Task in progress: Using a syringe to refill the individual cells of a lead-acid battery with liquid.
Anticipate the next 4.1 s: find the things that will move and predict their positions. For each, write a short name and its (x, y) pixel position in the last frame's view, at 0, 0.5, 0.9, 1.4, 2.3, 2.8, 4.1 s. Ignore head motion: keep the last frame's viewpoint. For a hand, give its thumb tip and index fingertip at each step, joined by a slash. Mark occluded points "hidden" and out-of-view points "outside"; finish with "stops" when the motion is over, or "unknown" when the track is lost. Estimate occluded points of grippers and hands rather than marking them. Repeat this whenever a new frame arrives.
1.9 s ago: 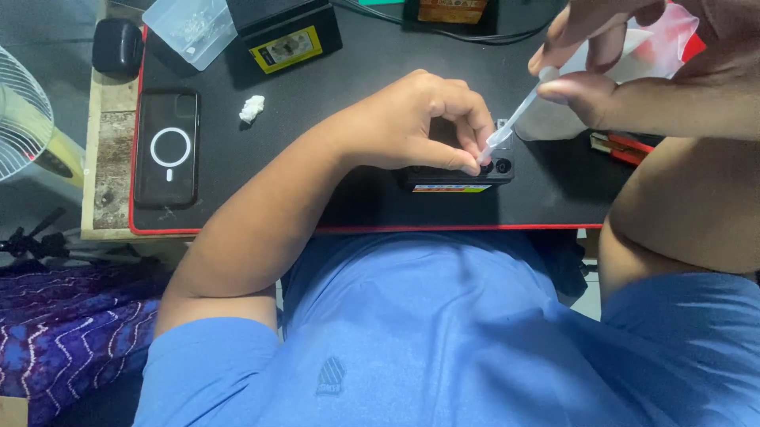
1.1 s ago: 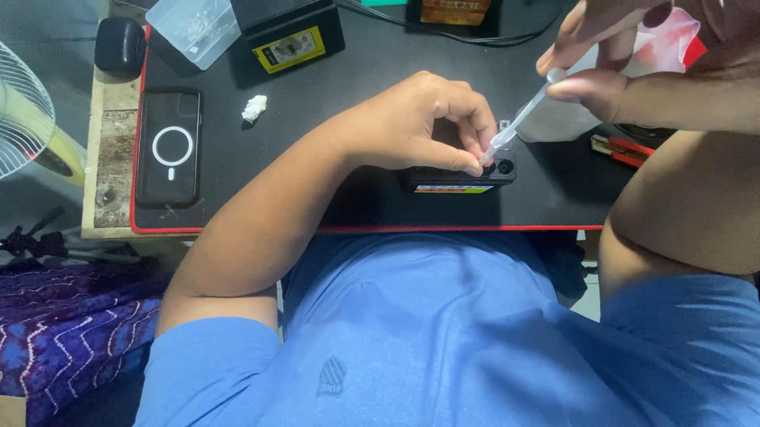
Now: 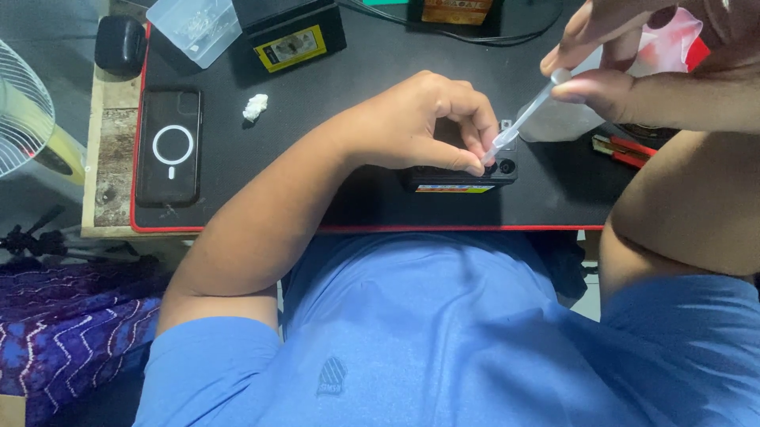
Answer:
left hand: (482, 172)/(488, 154) (483, 174)/(487, 154) (484, 173)/(488, 154) (483, 173)/(488, 154) (484, 171)/(487, 153) (482, 171)/(487, 153) (493, 151)/(500, 136)
right hand: (557, 105)/(561, 67) (561, 98)/(559, 70) (560, 98)/(561, 76) (566, 91)/(566, 61) (565, 87)/(570, 58) (550, 100)/(549, 66) (499, 123)/(577, 28)

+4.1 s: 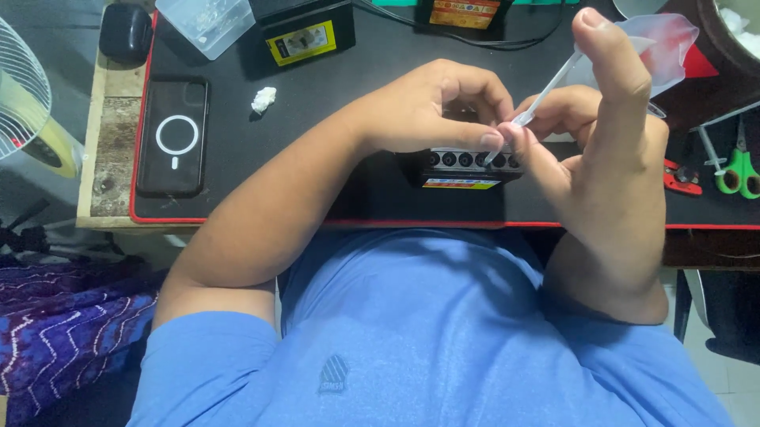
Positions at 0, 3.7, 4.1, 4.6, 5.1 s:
thin clear plastic syringe: (524, 119) hidden (552, 129) (512, 140) (505, 143)
left hand: (503, 144)/(507, 131) (478, 79)/(505, 92) stops

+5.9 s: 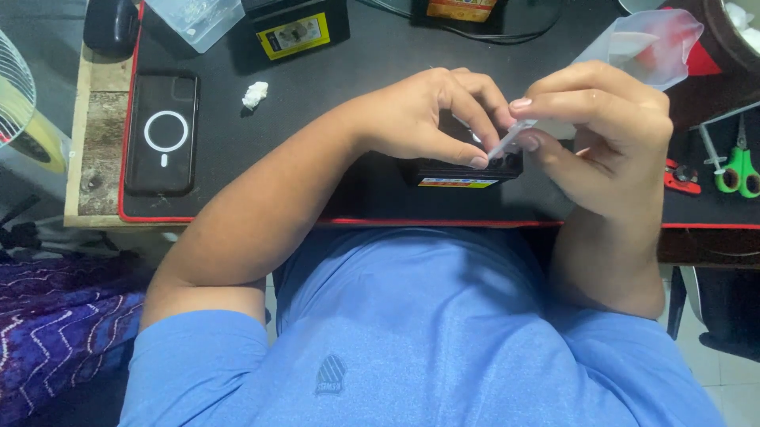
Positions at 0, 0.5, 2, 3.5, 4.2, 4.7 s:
right hand: (516, 127)/(518, 111) (516, 112)/(534, 114) (581, 68)/(639, 52) (586, 76)/(640, 53) (598, 87)/(630, 43) (526, 146)/(529, 78)

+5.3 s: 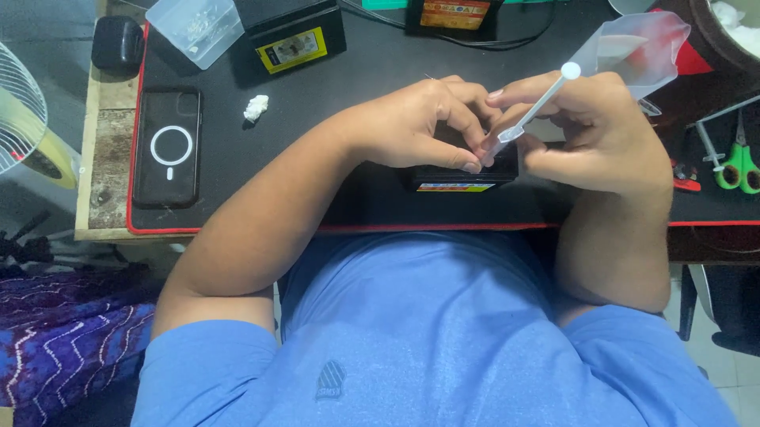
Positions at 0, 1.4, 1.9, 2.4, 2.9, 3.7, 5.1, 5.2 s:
thin clear plastic syringe: (512, 134) (512, 134) (512, 135) (512, 135) (511, 135) (510, 132) (734, 49) (730, 47)
left hand: (478, 170)/(482, 168) (476, 171)/(483, 167) (478, 170)/(478, 164) (478, 170)/(482, 167) (477, 169)/(481, 167) (476, 168)/(481, 167) (474, 73)/(518, 111) (475, 75)/(517, 111)
right hand: (523, 145)/(493, 103) (557, 87)/(572, 24) (475, 158)/(610, 22) (475, 146)/(576, 38) (483, 140)/(571, 61) (492, 136)/(567, 56) outside outside

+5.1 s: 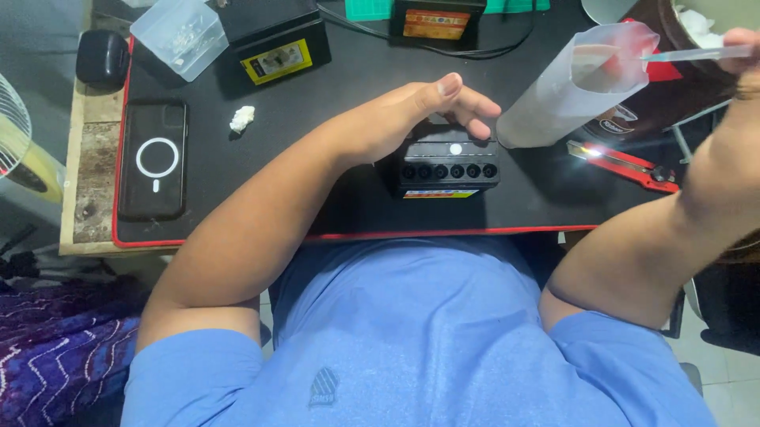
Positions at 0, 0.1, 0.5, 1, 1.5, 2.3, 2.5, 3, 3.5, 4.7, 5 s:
thin clear plastic syringe: (701, 55) (696, 53) (689, 58) (692, 58) (666, 134) (494, 140) (475, 149) (479, 151) (485, 149) stops
left hand: (453, 81)/(499, 116) (454, 83)/(498, 117) (460, 89)/(497, 120) (468, 105)/(498, 118) (463, 97)/(498, 110) (461, 97)/(500, 118) (462, 97)/(500, 121) (451, 140)/(497, 112) (469, 174)/(493, 128) (472, 175)/(473, 165) (465, 175)/(475, 151)
right hand: (752, 46)/(736, 35) (750, 44)/(731, 39) (717, 41)/(705, 48) (716, 43)/(745, 25) (703, 126)/(689, 149) (484, 129)/(507, 108) (467, 139)/(479, 126) (472, 145)/(487, 126) (485, 160)/(477, 131) (523, 134)/(509, 142) (515, 128)/(498, 136)

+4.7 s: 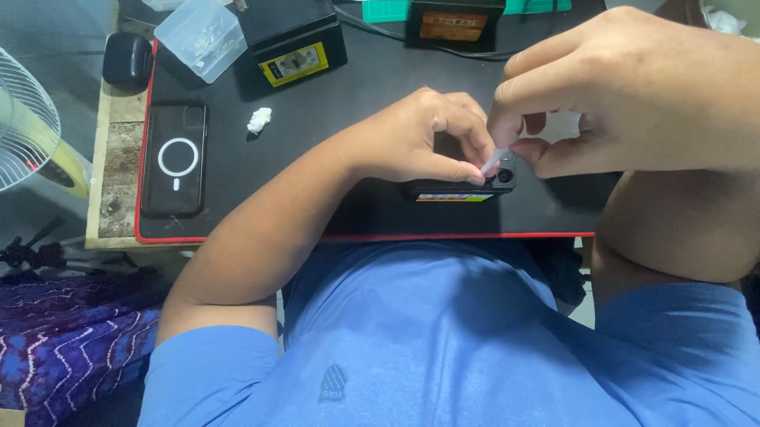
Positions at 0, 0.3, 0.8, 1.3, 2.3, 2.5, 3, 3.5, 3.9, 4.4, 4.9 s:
thin clear plastic syringe: (499, 154) (499, 152) (504, 147) (507, 148) (505, 149) (505, 149) (516, 147) (505, 147) stops
right hand: (537, 141)/(523, 149) (528, 135)/(511, 143) (534, 127)/(535, 118) (559, 97)/(562, 82) (551, 106)/(558, 86) (554, 106)/(557, 85) (558, 97)/(563, 92) (563, 109)/(552, 83) (546, 112)/(549, 86) stops

